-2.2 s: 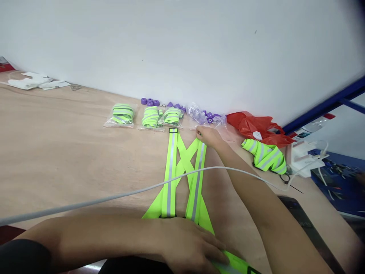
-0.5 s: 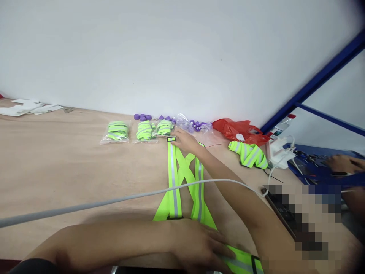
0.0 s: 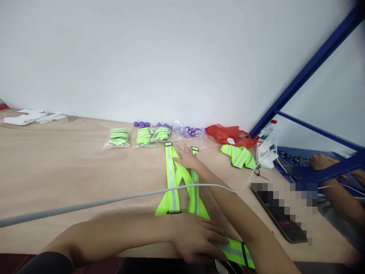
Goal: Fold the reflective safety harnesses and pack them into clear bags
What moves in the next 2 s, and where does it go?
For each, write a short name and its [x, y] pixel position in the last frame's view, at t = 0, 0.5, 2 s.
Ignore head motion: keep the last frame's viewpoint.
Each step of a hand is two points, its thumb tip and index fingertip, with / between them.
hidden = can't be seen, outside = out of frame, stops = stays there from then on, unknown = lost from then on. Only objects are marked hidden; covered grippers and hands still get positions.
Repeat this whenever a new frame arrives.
right hand: [172, 158]/[177, 145] [169, 160]/[172, 149] [166, 157]/[167, 146]

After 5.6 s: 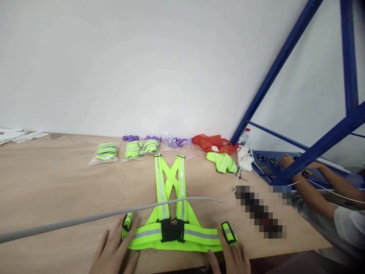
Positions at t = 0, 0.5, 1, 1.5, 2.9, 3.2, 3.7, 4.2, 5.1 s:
left hand: [131, 251]/[138, 222] [121, 249]/[131, 222] [125, 222]/[128, 207] [123, 232]/[124, 207] [115, 240]/[117, 214] [111, 244]/[118, 218] [111, 241]/[118, 216] [109, 240]/[117, 217] [109, 241]/[110, 215]
right hand: [209, 249]/[212, 227] [214, 237]/[214, 216] [209, 233]/[213, 212] [210, 235]/[212, 218] [220, 238]/[220, 216] [226, 241]/[221, 223] [219, 240]/[213, 221] [121, 260]/[114, 247] [119, 255]/[109, 234]

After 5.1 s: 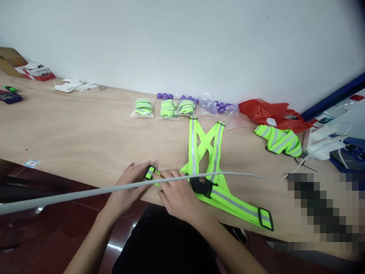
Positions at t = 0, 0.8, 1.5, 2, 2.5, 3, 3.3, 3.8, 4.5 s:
neon yellow reflective safety harness: [203, 169] [204, 169] [204, 170] [204, 170] [205, 171] [210, 171] [210, 171] [210, 172] [210, 167]
left hand: [151, 180]/[151, 162] [150, 176]/[147, 175] [157, 175]/[161, 166] [160, 183]/[164, 167] [161, 182]/[162, 169] [166, 184]/[165, 169] [183, 188]/[180, 165] [178, 177]/[179, 160] [232, 208]/[236, 193]
right hand: [159, 191]/[151, 175] [160, 191]/[152, 178] [160, 201]/[155, 182] [161, 206]/[155, 185] [165, 209]/[163, 186] [189, 208]/[185, 187] [190, 209]/[185, 188] [191, 209]/[191, 187] [184, 213]/[187, 201]

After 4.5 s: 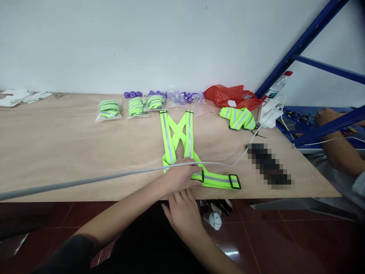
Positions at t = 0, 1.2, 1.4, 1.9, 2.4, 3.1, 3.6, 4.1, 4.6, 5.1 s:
left hand: [202, 184]/[205, 171] [180, 182]/[183, 170] [183, 182]/[183, 172] [188, 187]/[186, 170] [185, 183]/[187, 172] [180, 184]/[182, 179] [174, 183]/[174, 181] [169, 184]/[177, 179] [170, 184]/[177, 179] [201, 186]/[209, 177]
right hand: [164, 201]/[165, 190] [199, 178]/[191, 171] [199, 179]/[191, 171] [200, 179]/[194, 170] [204, 180]/[197, 173] [204, 181]/[198, 175] [202, 181]/[197, 171] [202, 181]/[197, 171] [202, 180]/[197, 170] [203, 180]/[198, 173]

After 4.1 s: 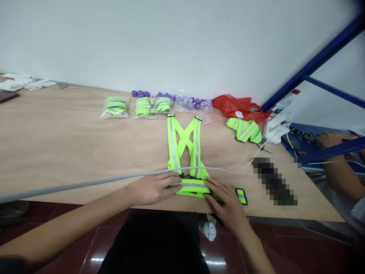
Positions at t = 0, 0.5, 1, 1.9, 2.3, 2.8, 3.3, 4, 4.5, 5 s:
left hand: [174, 194]/[182, 189] [175, 194]/[183, 189] [207, 199]/[216, 190] [204, 199]/[208, 192] [204, 199]/[206, 193] [199, 197]/[201, 192] [184, 192]/[206, 189] [195, 209]/[208, 193] [195, 208]/[208, 195] [187, 203]/[198, 202]
right hand: [208, 192]/[203, 181] [208, 192]/[203, 181] [208, 192]/[204, 184] [239, 201]/[236, 185] [238, 203]/[234, 186] [240, 202]/[237, 189] [242, 202]/[236, 186] [242, 194]/[245, 179] [233, 200]/[234, 185] [173, 200]/[181, 172]

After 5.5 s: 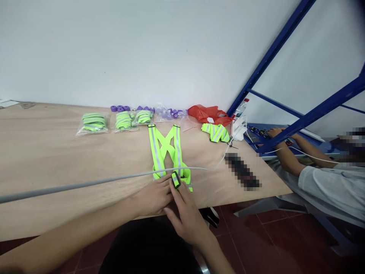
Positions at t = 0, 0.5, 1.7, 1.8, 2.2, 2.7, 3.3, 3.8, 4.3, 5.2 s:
left hand: [174, 208]/[180, 197] [170, 189]/[175, 179] [166, 194]/[165, 189] [165, 194]/[163, 189] [161, 193]/[157, 191] [158, 193]/[156, 192] [154, 192]/[155, 191] [155, 192]/[154, 190] [178, 199]/[173, 199] [175, 206]/[187, 195]
right hand: [167, 206]/[170, 179] [167, 205]/[167, 179] [172, 204]/[167, 186] [175, 201]/[168, 190] [189, 190]/[185, 186] [179, 189]/[172, 183] [182, 193]/[175, 187] [179, 193]/[172, 188] [177, 192]/[165, 192] [173, 144]/[168, 139]

